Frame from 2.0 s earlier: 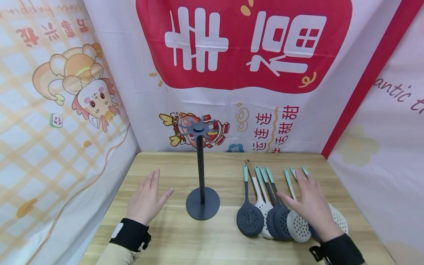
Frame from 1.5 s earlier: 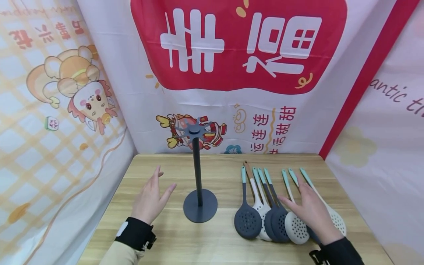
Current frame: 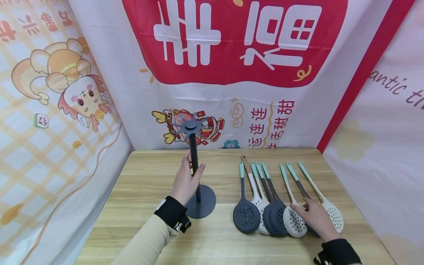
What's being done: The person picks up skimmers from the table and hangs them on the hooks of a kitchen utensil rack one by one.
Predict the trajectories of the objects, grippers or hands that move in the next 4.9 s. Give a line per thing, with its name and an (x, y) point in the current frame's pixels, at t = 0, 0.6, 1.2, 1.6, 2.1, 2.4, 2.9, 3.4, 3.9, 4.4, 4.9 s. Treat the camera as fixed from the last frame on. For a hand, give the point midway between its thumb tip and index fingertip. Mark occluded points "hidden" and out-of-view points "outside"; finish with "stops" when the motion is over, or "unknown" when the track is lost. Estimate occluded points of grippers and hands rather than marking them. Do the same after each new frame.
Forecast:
right hand: (294, 200) (293, 201) (291, 202) (288, 203) stops

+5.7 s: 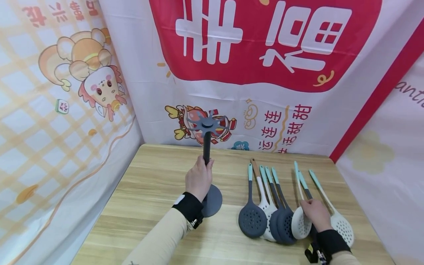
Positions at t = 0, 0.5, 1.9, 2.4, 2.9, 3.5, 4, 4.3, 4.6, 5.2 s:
small white skimmer with mint handle: (301, 197) (297, 193) (292, 187) (290, 185) (288, 184) (285, 183) (282, 181) (278, 180) (276, 178) (271, 178)
right hand: (301, 203) (296, 200) (289, 192) (288, 191) (286, 191) (284, 189) (279, 188) (275, 187) (273, 188) (270, 187)

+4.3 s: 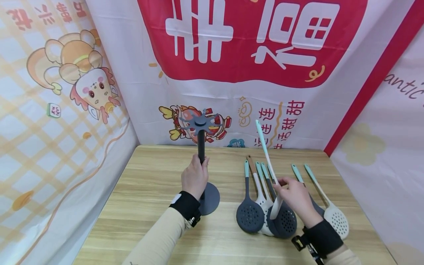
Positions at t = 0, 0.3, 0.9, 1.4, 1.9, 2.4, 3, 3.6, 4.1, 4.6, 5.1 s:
small white skimmer with mint handle: (274, 176) (271, 174) (266, 174) (261, 174) (257, 174) (253, 176) (249, 176) (245, 176) (236, 175) (226, 173) (223, 170)
right hand: (271, 183) (269, 184) (265, 183) (260, 183) (256, 184) (252, 185) (249, 186) (244, 188) (235, 188) (224, 187) (220, 181)

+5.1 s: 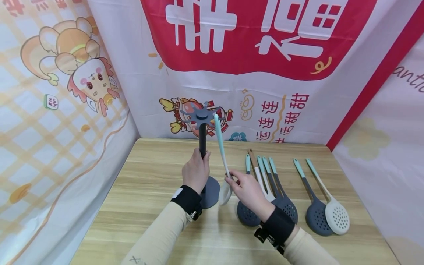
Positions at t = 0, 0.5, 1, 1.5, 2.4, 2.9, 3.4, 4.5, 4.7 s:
small white skimmer with mint handle: (225, 164) (220, 161) (218, 159) stops
right hand: (221, 176) (216, 173) (214, 170) (212, 171) (214, 172) (213, 172) (243, 160) (315, 182) (319, 184)

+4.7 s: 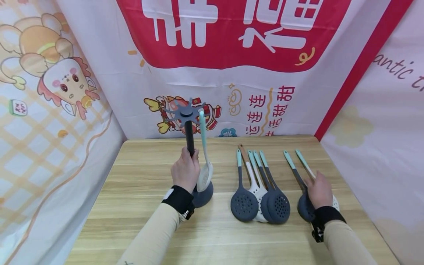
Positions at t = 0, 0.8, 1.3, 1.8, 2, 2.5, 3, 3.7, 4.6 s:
right hand: (309, 175) (311, 181) (311, 184) (310, 184) (312, 187) (311, 189) (311, 189) (310, 184) (310, 180)

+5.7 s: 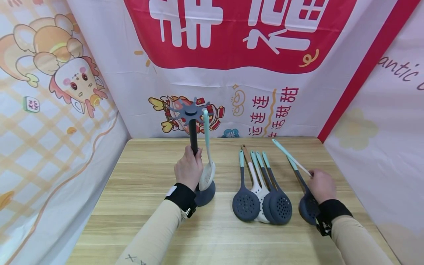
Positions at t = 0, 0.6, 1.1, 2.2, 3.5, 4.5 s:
large white skimmer with mint handle: (310, 174) (307, 172) (302, 169) (295, 168) (293, 165) (291, 166)
right hand: (307, 177) (304, 174) (300, 170) (293, 168) (290, 164) (287, 164)

